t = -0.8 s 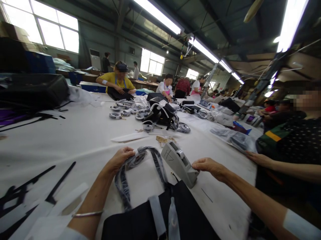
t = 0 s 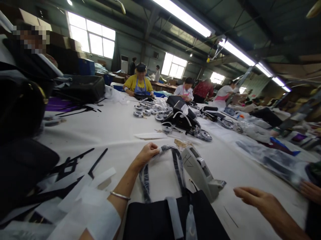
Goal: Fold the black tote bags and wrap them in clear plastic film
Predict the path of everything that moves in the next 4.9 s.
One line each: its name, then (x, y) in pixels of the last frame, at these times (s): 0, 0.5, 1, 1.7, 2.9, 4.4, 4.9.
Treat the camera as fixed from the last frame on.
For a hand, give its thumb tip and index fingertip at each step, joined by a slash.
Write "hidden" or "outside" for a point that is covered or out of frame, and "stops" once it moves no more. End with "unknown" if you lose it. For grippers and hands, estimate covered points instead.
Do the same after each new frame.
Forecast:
black tote bag: (173, 223) (173, 223) (173, 223) (173, 223) (173, 223) outside outside
coiled strap wrapped in plastic: (158, 151) (163, 149) (163, 151) (158, 159) stops
left hand: (160, 151)/(157, 149) (163, 151)/(160, 148) (162, 152)/(160, 149) (147, 139)/(144, 140) (137, 126)/(132, 130) outside outside
right hand: (232, 188)/(232, 192) (164, 150)/(168, 146) (164, 152)/(169, 153) (158, 150)/(154, 136) outside outside outside

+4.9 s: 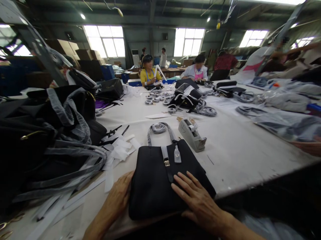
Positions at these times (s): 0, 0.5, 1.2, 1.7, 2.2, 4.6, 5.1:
black tote bag: (168, 179) (173, 171) (171, 153) (183, 184) (171, 177) (162, 167) (172, 171)
left hand: (129, 189)/(135, 173) (142, 187)/(139, 172) (159, 162)/(153, 142) (175, 180)/(180, 165) (167, 174)/(167, 164) (130, 183)/(136, 174) (139, 184)/(133, 166)
right hand: (189, 205)/(172, 186) (192, 191)/(170, 175) (180, 146)/(174, 144) (186, 193)/(167, 198) (164, 216)/(158, 228) unknown

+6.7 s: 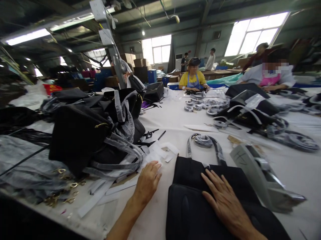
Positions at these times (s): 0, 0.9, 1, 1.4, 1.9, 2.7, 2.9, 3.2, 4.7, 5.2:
black tote bag: (216, 203) (207, 190) (209, 191) (206, 195) (205, 210) (198, 211) (196, 204) (186, 196) (192, 198) (203, 208)
left hand: (159, 172)/(161, 165) (159, 144)/(158, 140) (170, 150)/(170, 144) (199, 184)/(209, 175) (211, 193)/(209, 184) (209, 198)/(201, 196) (207, 196)/(204, 197) (197, 193)/(204, 194) (199, 193)/(202, 194) (211, 197)/(202, 198)
right hand: (204, 192)/(201, 174) (203, 191)/(201, 171) (203, 192)/(202, 171) (225, 192)/(218, 180) (264, 208)/(264, 196) (272, 217)/(271, 211) outside/(286, 225) outside unknown

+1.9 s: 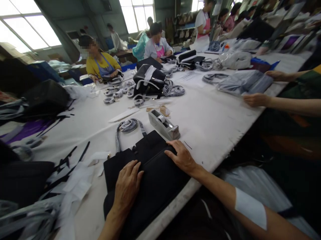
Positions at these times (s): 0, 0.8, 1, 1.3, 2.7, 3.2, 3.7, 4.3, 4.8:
black tote bag: (148, 181) (145, 188) (142, 185) (138, 184) (143, 180) (150, 179) (147, 179) (146, 198) (141, 213)
white roll in clear plastic sleeve: hidden hidden hidden hidden hidden hidden hidden (258, 160) (177, 200)
left hand: (140, 171)/(139, 163) (143, 174)/(139, 177) (140, 175)/(141, 175) (133, 181)/(142, 172) (134, 178)/(140, 174) (142, 172)/(139, 178) (142, 172)/(139, 178) (172, 180)/(165, 164) outside
right hand: (167, 150)/(165, 143) (171, 152)/(170, 149) (177, 160)/(176, 150) (228, 167)/(223, 165) unknown

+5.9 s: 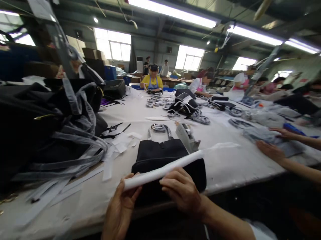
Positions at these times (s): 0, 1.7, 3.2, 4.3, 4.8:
white roll in clear plastic sleeve: (165, 170) (161, 177) (153, 193) (166, 193) (169, 198)
left hand: (126, 181)/(130, 176) (144, 169)/(144, 165) (164, 181)/(160, 198) unknown
right hand: (164, 186)/(160, 185) (197, 153)/(190, 155) (224, 153)/(216, 156) (205, 144)/(199, 145) (214, 142)/(215, 147)

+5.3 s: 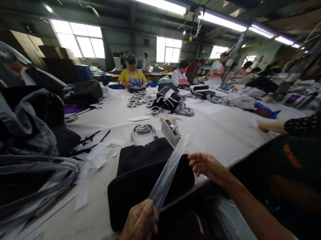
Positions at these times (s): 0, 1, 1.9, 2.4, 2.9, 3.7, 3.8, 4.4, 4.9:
black tote bag: (149, 179) (149, 179) (149, 179) (149, 179) (149, 179) (149, 179) (149, 179) (151, 172) (153, 175)
white roll in clear plastic sleeve: (145, 217) outside (153, 209) (178, 175) (177, 161) (149, 166) (152, 166) hidden hidden
right hand: (197, 154)/(190, 157) (167, 206)/(160, 175) (166, 213)/(162, 207) (191, 172)/(190, 171) (190, 153)/(197, 159) (174, 155)/(172, 156) (179, 154)/(177, 156) (186, 162)/(181, 158) (178, 158)/(180, 153)

